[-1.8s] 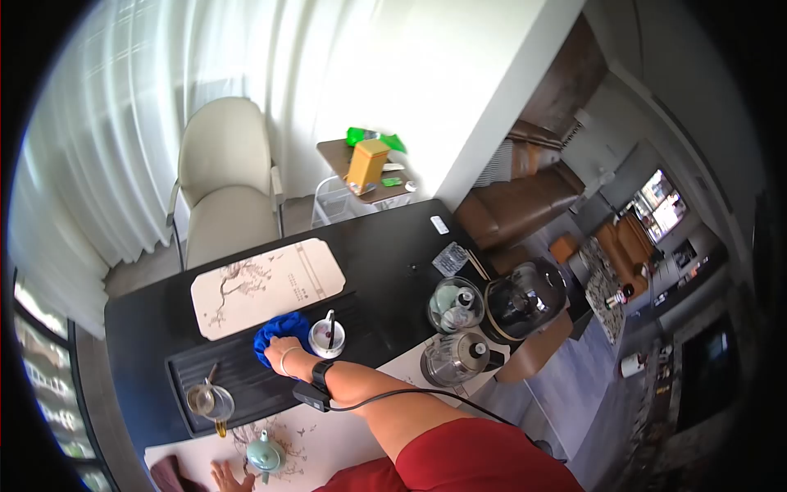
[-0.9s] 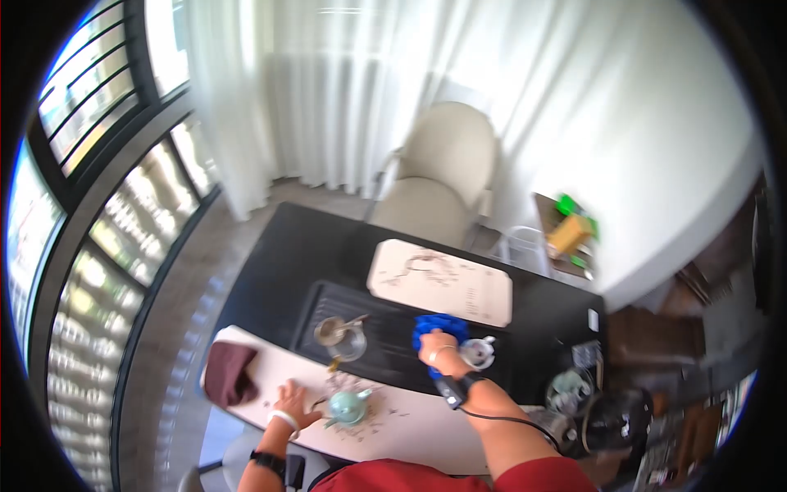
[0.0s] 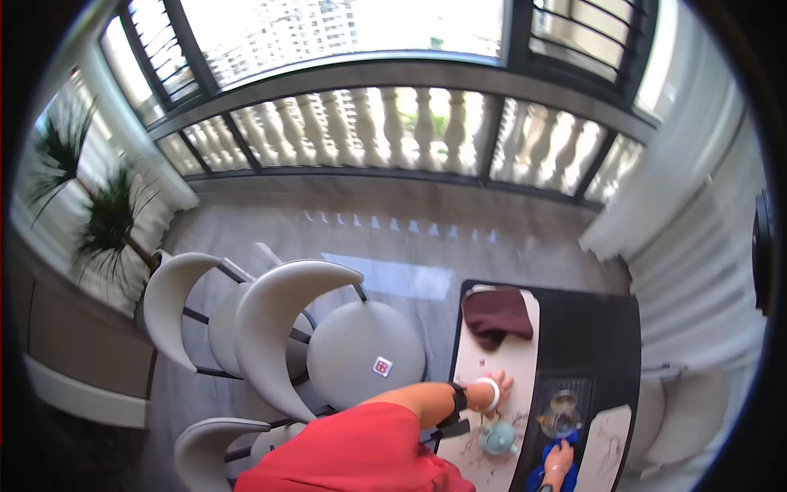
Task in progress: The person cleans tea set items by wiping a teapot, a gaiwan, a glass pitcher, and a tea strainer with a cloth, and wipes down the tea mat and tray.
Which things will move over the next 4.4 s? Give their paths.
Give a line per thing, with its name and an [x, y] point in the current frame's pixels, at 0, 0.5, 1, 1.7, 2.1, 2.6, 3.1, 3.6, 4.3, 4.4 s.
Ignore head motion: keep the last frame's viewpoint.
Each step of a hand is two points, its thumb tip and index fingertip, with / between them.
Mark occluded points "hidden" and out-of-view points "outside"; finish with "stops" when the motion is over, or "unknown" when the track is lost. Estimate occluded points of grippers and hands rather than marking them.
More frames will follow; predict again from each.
blue cloth: [553, 462] [565, 477] [564, 481] [563, 479] [560, 485] [558, 484] [557, 484] [556, 481] [552, 487] [551, 487]
right hand: [556, 447]/[562, 443] [554, 454]/[556, 452] [548, 457]/[551, 453] [548, 449]/[551, 446] [539, 474]/[540, 472] [541, 470]/[541, 466] [529, 467]/[534, 461] [532, 456]/[541, 447] outside/[519, 483] outside/[519, 485]

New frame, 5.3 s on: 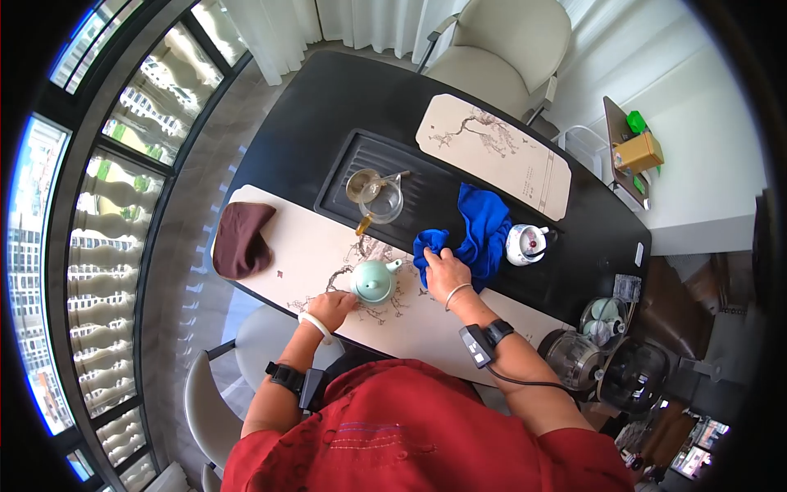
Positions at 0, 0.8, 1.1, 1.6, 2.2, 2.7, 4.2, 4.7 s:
blue cloth: [475, 234] [455, 321] [457, 298] [471, 314] [474, 315] [487, 314] stops
pale green teapot: [373, 280] [375, 280] [408, 262] [452, 239] [442, 241] [434, 250] [534, 274] [537, 250]
white patterned porcelain gaiwan pot: [526, 244] [526, 244] [526, 244] [526, 244] [526, 244] [518, 242] [499, 232] [506, 231]
left hand: [352, 298]/[352, 307] [358, 299]/[358, 311] [389, 282]/[385, 294] [434, 254]/[424, 267] [422, 259]/[414, 271] [414, 268]/[406, 278] [518, 280]/[510, 276] [503, 249]/[502, 218]
right hand: [430, 273]/[426, 257] [449, 330]/[441, 327] [459, 286]/[459, 263] [483, 295]/[482, 279] [489, 288]/[490, 279] [525, 261]/[534, 233] [549, 278]/[543, 270] [551, 263]/[549, 257]

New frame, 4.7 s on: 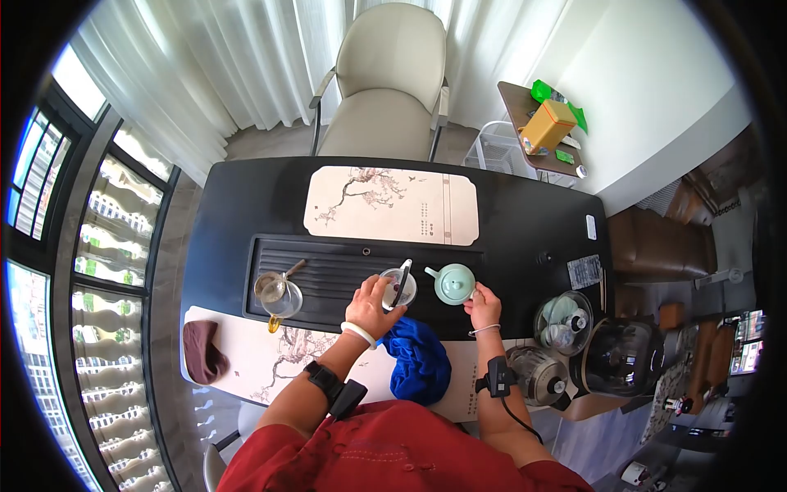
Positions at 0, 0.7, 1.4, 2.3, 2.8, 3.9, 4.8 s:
blue cloth: [418, 362] [418, 362] [418, 362] [419, 352] [421, 376] [402, 369] [330, 360]
glass pitcher with amber handle: [280, 299] [280, 299] [280, 299] [280, 299] [280, 299] [280, 299] [308, 323]
left hand: [398, 306]/[386, 278] [374, 278]/[391, 270] [375, 262]/[380, 254] [370, 266]/[364, 253] [355, 302]/[354, 284] [271, 328]/[275, 327] [312, 340]/[319, 343]
right hand: [474, 290]/[472, 283] [460, 291]/[461, 285] [447, 301]/[450, 299] [416, 363]/[420, 350] [421, 392]/[429, 373] [409, 369]/[409, 355] [344, 347]/[336, 332]

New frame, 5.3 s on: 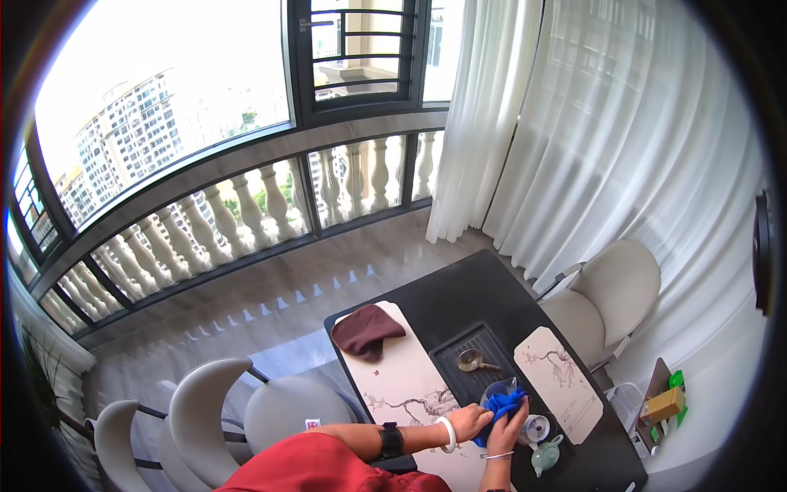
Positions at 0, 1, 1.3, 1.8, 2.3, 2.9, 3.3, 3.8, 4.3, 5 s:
blue cloth: [502, 408] [501, 436] [502, 437] [521, 431] [491, 446] [493, 443] [479, 432] [482, 437] [488, 439] [464, 438]
glass pitcher with amber handle: [500, 397] [518, 418] [520, 422] [523, 420] [517, 438] [495, 452] [491, 458] [501, 421] [481, 400] [478, 405]
left hand: [492, 417]/[486, 419] [491, 430]/[490, 428] [496, 428]/[489, 429] [503, 411]/[490, 417] [495, 428]/[489, 428] [478, 451]/[473, 436] [470, 464]/[465, 448] [480, 422]/[465, 424] [465, 408]/[451, 407] [465, 420]/[451, 414]
right hand: [509, 409]/[528, 398] [541, 419]/[523, 408] [536, 424]/[522, 414] [544, 426]/[542, 409] [526, 426]/[510, 415] [500, 428]/[485, 422] [490, 427]/[481, 424] [507, 414]/[496, 415] [526, 429]/[506, 417] [474, 444]/[482, 419]

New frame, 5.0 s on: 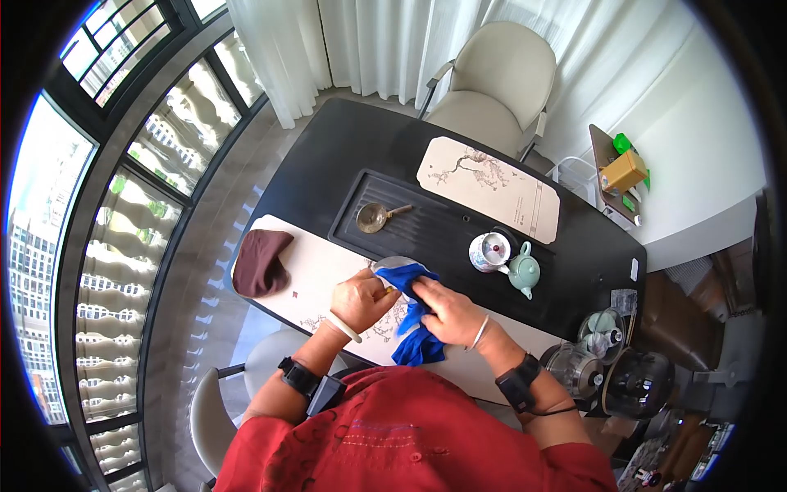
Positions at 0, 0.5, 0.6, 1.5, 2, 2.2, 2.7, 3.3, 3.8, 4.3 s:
blue cloth: [413, 314] [415, 325] [416, 325] [414, 305] [414, 294] [409, 292] [406, 301] [419, 301] [416, 318] [418, 326]
glass pitcher with amber handle: [396, 274] [410, 270] [412, 268] [402, 277] [410, 272] [402, 270] [399, 267] [381, 262] [376, 280] [412, 278]
left hand: [396, 296]/[377, 300] [409, 304]/[395, 303] [410, 310]/[398, 305] [385, 265]/[386, 250] [393, 270]/[397, 240] [393, 259]/[390, 238] [381, 256]/[382, 235] [358, 243]/[362, 241] [344, 264]/[360, 253] [385, 257]/[399, 255]
right hand: [425, 317]/[416, 284] [428, 278]/[407, 277] [429, 275]/[410, 280] [413, 325]/[404, 299] [414, 308]/[397, 290] [421, 312]/[400, 292] [419, 317]/[403, 298] [426, 292]/[430, 294] [418, 301]/[418, 301] [430, 280]/[429, 257]

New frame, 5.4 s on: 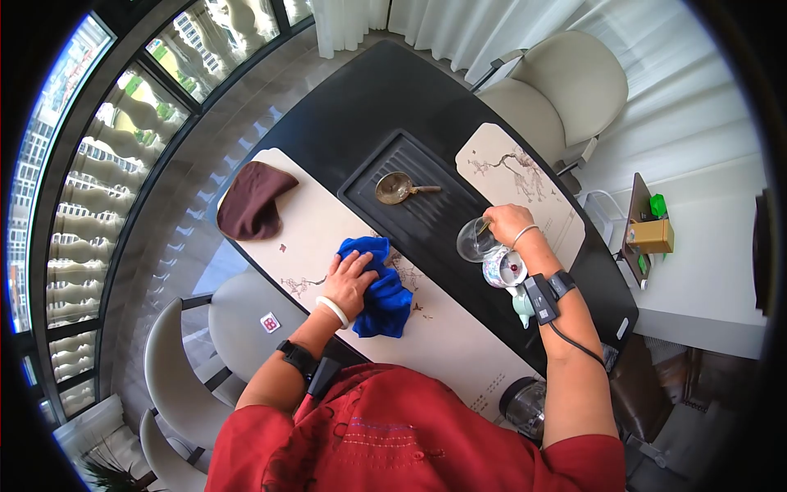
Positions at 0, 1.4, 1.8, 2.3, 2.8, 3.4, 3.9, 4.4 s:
blue cloth: [379, 290] [383, 303] [370, 279] [381, 267] [368, 267] [387, 282] [438, 305] [402, 318]
metal tea strainer with wooden handle: [393, 188] [378, 225] [345, 245] [367, 250] [362, 223] [368, 256] [364, 240] [380, 261]
left hand: [362, 289]/[376, 276] [377, 231]/[381, 213] [344, 238]/[351, 241] [363, 245]/[379, 250] [365, 262]/[386, 233] [389, 259]/[393, 239] [355, 251]/[371, 248] [364, 276]/[389, 267]
right hand: [493, 225]/[488, 219] [401, 296]/[406, 274] [391, 289]/[395, 278] [388, 272]/[393, 269] [358, 304]/[364, 267] [381, 290]/[398, 247] [487, 287]/[465, 224] [390, 295]/[409, 238]

